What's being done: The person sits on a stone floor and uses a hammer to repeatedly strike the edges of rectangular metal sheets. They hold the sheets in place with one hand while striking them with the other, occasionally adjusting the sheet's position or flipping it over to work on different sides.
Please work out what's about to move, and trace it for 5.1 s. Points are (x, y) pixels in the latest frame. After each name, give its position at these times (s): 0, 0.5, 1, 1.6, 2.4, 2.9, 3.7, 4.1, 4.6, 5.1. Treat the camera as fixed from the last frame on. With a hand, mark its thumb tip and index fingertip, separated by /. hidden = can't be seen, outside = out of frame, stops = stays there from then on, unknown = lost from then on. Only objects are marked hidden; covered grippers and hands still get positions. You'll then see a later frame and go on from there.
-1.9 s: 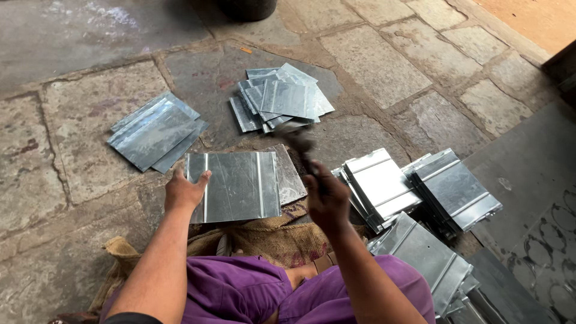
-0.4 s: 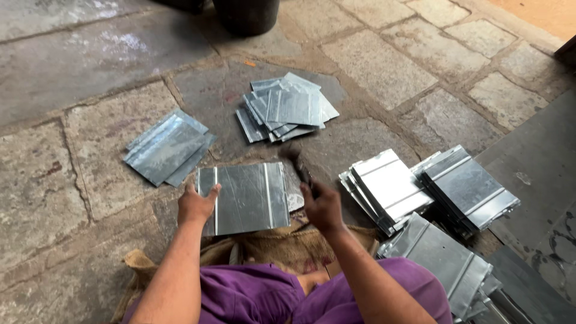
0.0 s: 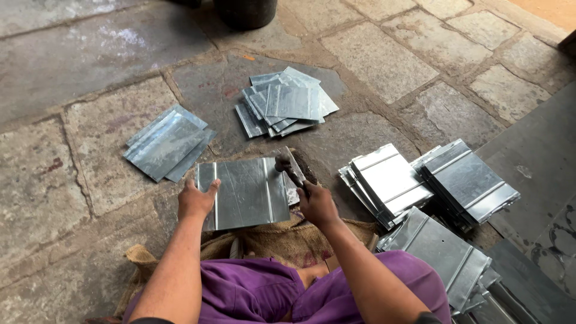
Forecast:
hammer: (292, 175) (299, 167) (294, 168) (314, 161) (364, 115) (297, 174) (332, 136) (299, 177) (484, 182) (405, 123)
ribbed rectangular metal sheet: (243, 193) (244, 192) (244, 194) (248, 202) (250, 202) (251, 202) (251, 197) (251, 198) (253, 198) (255, 193)
left hand: (220, 183)/(191, 184) (221, 182)/(190, 181) (221, 182)/(194, 184) (227, 184)/(201, 177) (229, 181)/(208, 175) (229, 181)/(209, 177) (230, 180)/(208, 179) (230, 181)/(209, 176) (232, 179)/(206, 177) (231, 178)/(209, 181)
right hand: (298, 187)/(299, 182) (304, 182)/(303, 175) (301, 181)/(301, 175) (319, 187)/(318, 185) (358, 155)/(351, 161) (307, 189)/(307, 188) (341, 173)/(338, 174) (311, 195)/(312, 189) (391, 183)/(383, 171) (370, 171)/(365, 169)

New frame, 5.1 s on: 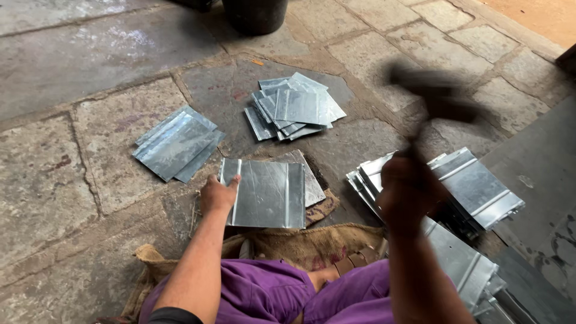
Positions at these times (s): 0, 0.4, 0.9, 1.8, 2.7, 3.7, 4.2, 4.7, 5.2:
hammer: (423, 123) (302, 184) (365, 171) (314, 159) (499, 145) (311, 171) (315, 201) (510, 184) (477, 119)
left hand: (239, 178)/(216, 181) (235, 178)/(215, 182) (234, 177)/(217, 181) (228, 175)/(211, 179) (233, 177)/(218, 183) (230, 176)/(213, 181) stops
right hand: (388, 170)/(382, 168) (314, 198)/(313, 193) (334, 193)/(335, 184) (328, 186)/(325, 181) (403, 178)/(400, 162) (324, 196)/(325, 195) (329, 205)/(329, 201) (388, 190)/(383, 191) (406, 183)/(406, 172)

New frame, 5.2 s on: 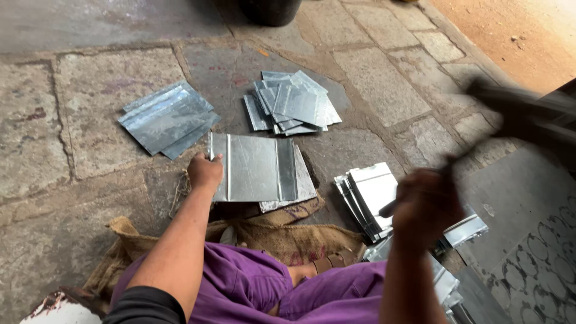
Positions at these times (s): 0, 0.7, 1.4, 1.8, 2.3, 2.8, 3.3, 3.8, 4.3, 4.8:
hammer: (481, 144) (507, 164) (498, 186) (325, 167) (298, 199) (332, 199) (300, 201) (389, 175) (328, 162) (313, 167)
right hand: (405, 191)/(405, 181) (404, 193)/(400, 185) (401, 205)/(392, 198) (328, 202)/(324, 199) (307, 219)/(306, 221) (325, 222)/(326, 214) (309, 223)/(311, 217) (347, 191)/(356, 183) (317, 187)/(318, 180) (308, 184)/(308, 179)

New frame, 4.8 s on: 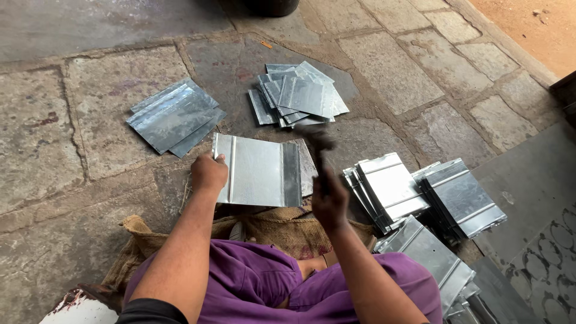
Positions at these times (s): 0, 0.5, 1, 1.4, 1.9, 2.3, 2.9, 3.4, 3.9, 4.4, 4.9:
hammer: (319, 159) (329, 150) (324, 140) (321, 132) (308, 155) (360, 148) (368, 146) (423, 209) (403, 172) (359, 167) (379, 166)
ribbed rectangular metal sheet: (256, 171) (255, 171) (252, 171) (253, 174) (251, 176) (267, 141) (246, 159) (235, 162) (237, 158) (235, 155) (239, 161)
left hand: (221, 154)/(211, 153) (219, 155)/(211, 156) (217, 154)/(207, 154) (217, 158)/(209, 159) (217, 161)/(208, 160) (228, 156)/(228, 150) (205, 160)/(199, 162) (217, 155)/(184, 159) (219, 151)/(184, 154) (216, 149)/(184, 153) (219, 152)/(188, 152)
right hand: (314, 176)/(314, 171) (321, 168)/(322, 162) (316, 164)/(317, 157) (315, 162)/(315, 158) (310, 174)/(311, 173) (350, 164)/(345, 167) (359, 170)/(362, 161) (355, 199)/(360, 188) (367, 193)/(367, 177) (343, 187)/(341, 177) (357, 195)/(357, 179)

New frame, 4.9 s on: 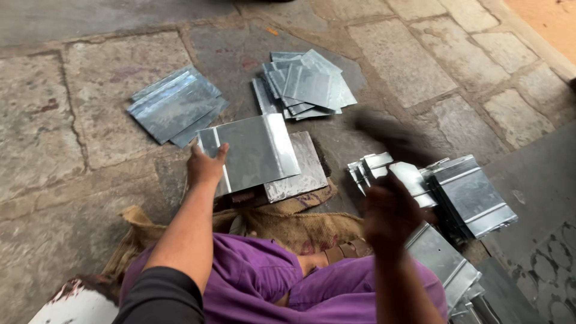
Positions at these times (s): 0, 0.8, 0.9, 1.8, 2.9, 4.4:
hammer: (394, 160) (414, 195) (308, 176) (452, 132) (342, 147) (300, 170)
left hand: (227, 144)/(197, 144) (233, 148)/(203, 149) (232, 146)/(204, 149) (233, 146)/(210, 149) (230, 148)/(209, 153) (227, 153)/(204, 154)
right hand: (370, 191)/(371, 174) (349, 190)/(345, 185) (314, 192)/(313, 188) (396, 175)/(392, 168) (347, 178)/(345, 168) (316, 185)/(314, 170)

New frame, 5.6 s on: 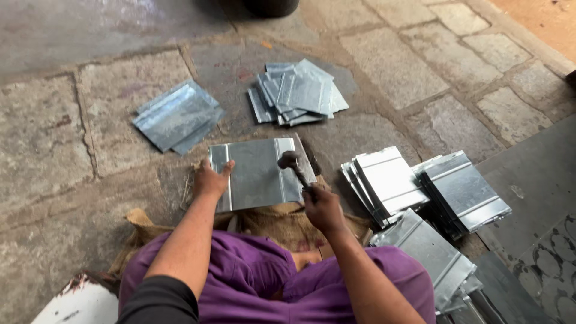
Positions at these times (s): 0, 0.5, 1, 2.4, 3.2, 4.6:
hammer: (299, 174) (345, 167) (424, 173) (306, 159) (356, 135) (315, 150)
right hand: (306, 190)/(307, 183) (339, 187)/(336, 180) (367, 186)/(369, 173) (312, 176)/(312, 174) (345, 166)/(337, 162) (319, 173)/(318, 171)

